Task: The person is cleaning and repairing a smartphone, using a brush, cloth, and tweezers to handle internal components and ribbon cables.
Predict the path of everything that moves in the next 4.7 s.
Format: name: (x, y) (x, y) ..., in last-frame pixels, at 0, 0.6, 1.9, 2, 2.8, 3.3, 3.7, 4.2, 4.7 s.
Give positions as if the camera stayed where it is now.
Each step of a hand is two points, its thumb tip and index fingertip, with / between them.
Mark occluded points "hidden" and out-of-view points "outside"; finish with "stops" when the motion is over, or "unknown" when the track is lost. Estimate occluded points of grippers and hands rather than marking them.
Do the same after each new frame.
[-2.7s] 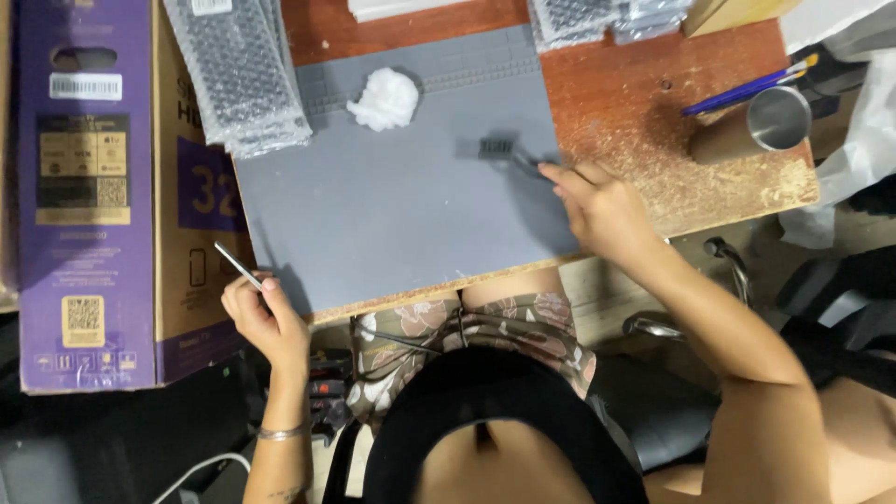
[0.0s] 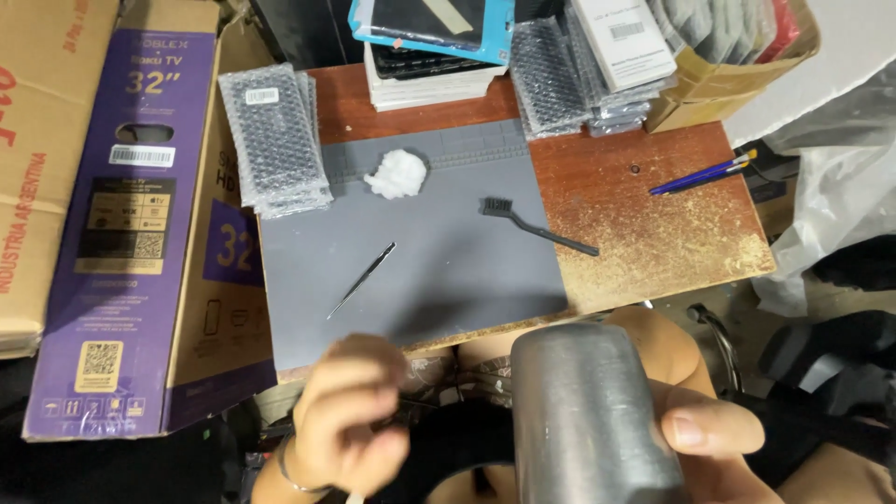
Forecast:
metal tumbler cup: (591, 417) (625, 394) (718, 212) stops
bubble wrap sleeve with blue mark: hidden hidden hidden hidden (523, 107) (497, 244) (448, 277) (453, 274) (530, 233)
phone screen assembly with ribbon cable: hidden hidden hidden hidden hidden (525, 223) (462, 266) (458, 274) (416, 281)
left hand: (398, 443)/(393, 399) (371, 300)/(357, 284) (348, 293)/(346, 287) (349, 294)/(345, 286) (339, 295)/(338, 289) (377, 300)/(379, 291) (398, 300)/(410, 294) (418, 304)/(418, 300) (365, 298)/(372, 293)
right hand: (773, 495)/(669, 439) (717, 474)/(704, 430) (694, 196)/(787, 204) (694, 191)/(788, 200) (556, 119)/(561, 117) (616, 186)/(607, 187) (519, 206)/(508, 201) (510, 211)/(500, 206) (633, 171)/(625, 174)

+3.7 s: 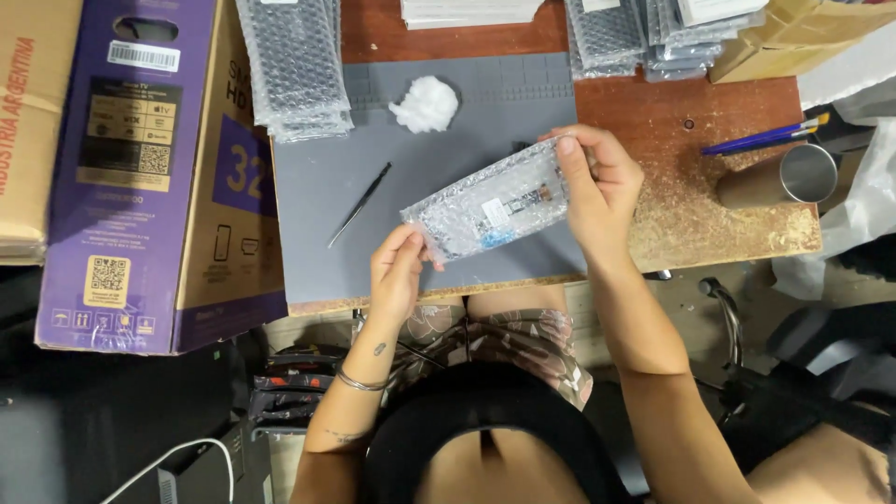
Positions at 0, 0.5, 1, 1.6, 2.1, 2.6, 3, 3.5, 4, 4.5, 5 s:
metal tweezers: (360, 204) (360, 204) (360, 204) (360, 204) (360, 204) (360, 204) (360, 204) (360, 204) (418, 144) (552, 3) (797, 54)
bubble wrap sleeve with blue mark: (490, 204) (491, 209) (604, 163) (607, 105) stops
phone screen assembly with ribbon cable: (490, 204) (485, 213) (436, 218) (446, 216) (448, 196) (444, 199) (443, 202) (385, 276) (389, 266) (409, 183) (513, 85)
left hand: (415, 237)/(428, 232) (435, 243)/(435, 239) (381, 231)/(388, 226) (374, 224)/(388, 219) (404, 222)/(378, 186) (402, 230)/(374, 196) (401, 228)/(370, 195) (346, 254)/(340, 236) (338, 227)/(397, 205) (324, 156)/(438, 68) (437, 16)/(581, 47)
right hand: (567, 138)/(555, 130) (556, 143)/(545, 136) (706, 108)/(692, 112) (503, 205)/(501, 177) (497, 192)/(495, 182) (485, 216)/(490, 185) (481, 223)/(484, 190) (470, 223)/(457, 206) (409, 231)/(368, 192) (569, 18)/outside (801, 86)/(757, 58)

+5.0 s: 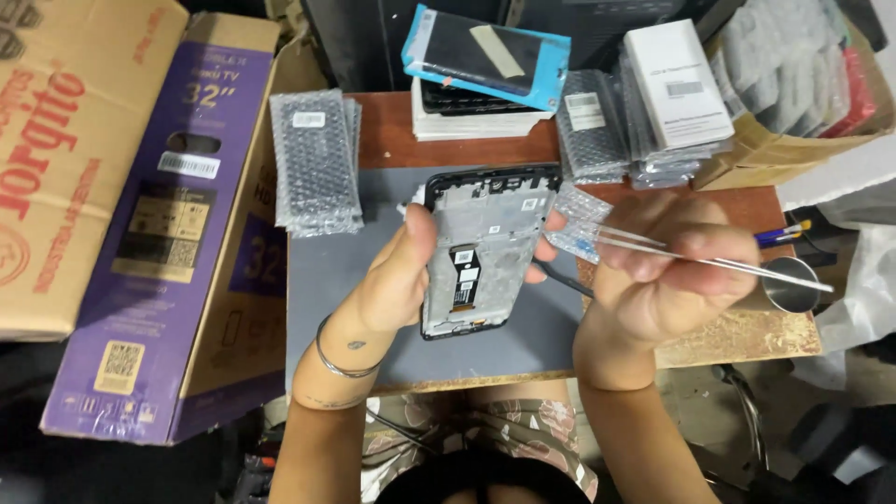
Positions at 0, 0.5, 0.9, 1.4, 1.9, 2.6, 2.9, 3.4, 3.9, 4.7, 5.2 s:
metal tweezers: (707, 259) (638, 240) (579, 305) (547, 291) (546, 301) (537, 305) (542, 303) (516, 280) (505, 273) (496, 277) (497, 277)
phone screen assembly with ribbon cable: (483, 252) (478, 253) (470, 255) (481, 245) (478, 246) (477, 245) (479, 245) (471, 234) (469, 230) stops
left hand: (417, 213)/(544, 214) (418, 237)/(535, 211) (414, 252)/(508, 189) (437, 251)/(522, 189) (429, 259)/(519, 191) (428, 264)/(514, 191) (427, 263)/(517, 198) (466, 239)/(505, 178) (479, 239)/(501, 173) (472, 246)/(494, 173) (473, 245)/(493, 173)
right hand: (721, 274)/(684, 245) (674, 280)/(669, 251) (606, 350)/(610, 290) (565, 333)/(563, 287) (577, 350)/(572, 301) (561, 353)/(560, 306) (577, 355)/(570, 304) (542, 314)/(551, 270) (529, 305)/(541, 263) (518, 300)/(533, 265) (517, 300)/(532, 265)

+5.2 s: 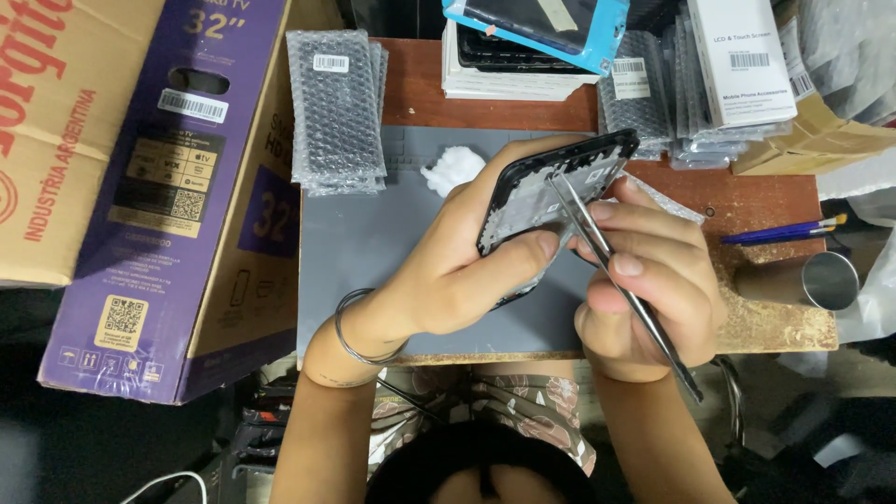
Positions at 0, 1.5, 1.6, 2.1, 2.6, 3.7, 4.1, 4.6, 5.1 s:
metal tweezers: (626, 287) (622, 285) (623, 282) (630, 278) (726, 300) (666, 308) (643, 328) (679, 308) (670, 302)
phone screen assembly with ribbon cable: (539, 214) (536, 214) (536, 214) (534, 222) (533, 192) (533, 220) (531, 221) (518, 245) (500, 233)
left hand: (553, 234)/(581, 149) (550, 232)/(577, 150) (551, 228)/(577, 154) (550, 221)/(568, 177) (524, 195)/(573, 150) (551, 219)/(600, 174) (541, 191)/(597, 163) (540, 222)/(596, 196) (524, 234)/(565, 171)
right hand: (608, 303)/(623, 263) (604, 301)/(616, 262) (604, 298)/(613, 259) (604, 285)/(614, 243) (710, 315)/(697, 267) (649, 329)/(652, 275) (632, 349)/(627, 301) (668, 322)/(675, 284) (649, 309)/(665, 272)

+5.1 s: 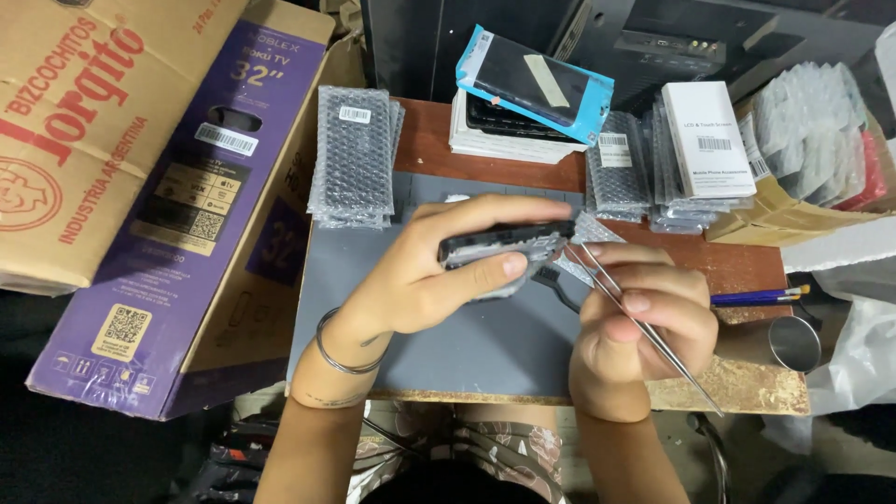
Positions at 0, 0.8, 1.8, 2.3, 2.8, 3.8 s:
metal tweezers: (641, 326) (592, 322) (586, 312) (578, 310) (568, 302) (522, 296)
phone screen assembly with ribbon cable: (503, 258) (492, 278) (493, 270) (497, 270) (495, 268) (463, 308)
left hand: (523, 259)/(558, 212) (513, 244)/(539, 201) (513, 239)/(539, 194) (514, 237)/(535, 192) (512, 233)/(532, 191) (473, 280)/(481, 256)
right hand: (624, 330)/(638, 302) (551, 317)/(563, 292) (551, 304)/(559, 282) (542, 297)/(550, 275) (535, 291)/(544, 269) (486, 290)/(489, 285)

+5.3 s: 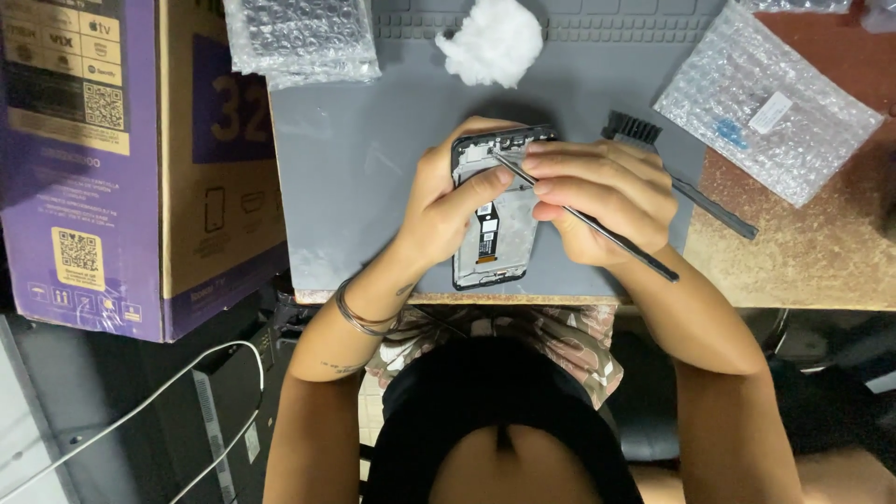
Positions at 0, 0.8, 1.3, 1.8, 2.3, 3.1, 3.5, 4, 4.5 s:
metal tweezers: (587, 218) (593, 215) (595, 217) (594, 217) (592, 214) (592, 214) (598, 210) (585, 239) (585, 236)
phone screen assembly with ribbon cable: (500, 209) (503, 207) (503, 208) (505, 209) (502, 208) (501, 209) (500, 207) (454, 177) (453, 174)
left hand: (507, 166)/(525, 128) (512, 165)/(527, 129) (512, 166)/(529, 130) (515, 170)/(529, 131) (511, 167)/(527, 133) (513, 169)/(529, 135) (505, 166)/(520, 132) (434, 134)/(471, 102) (431, 130)/(484, 112)
right hand: (531, 203)/(536, 192) (541, 196)/(540, 188) (542, 205)/(542, 190) (541, 197)/(541, 190) (537, 200)/(538, 191) (537, 206)/(541, 188) (550, 207)/(553, 186) (535, 237)/(535, 217) (534, 237)/(536, 215)

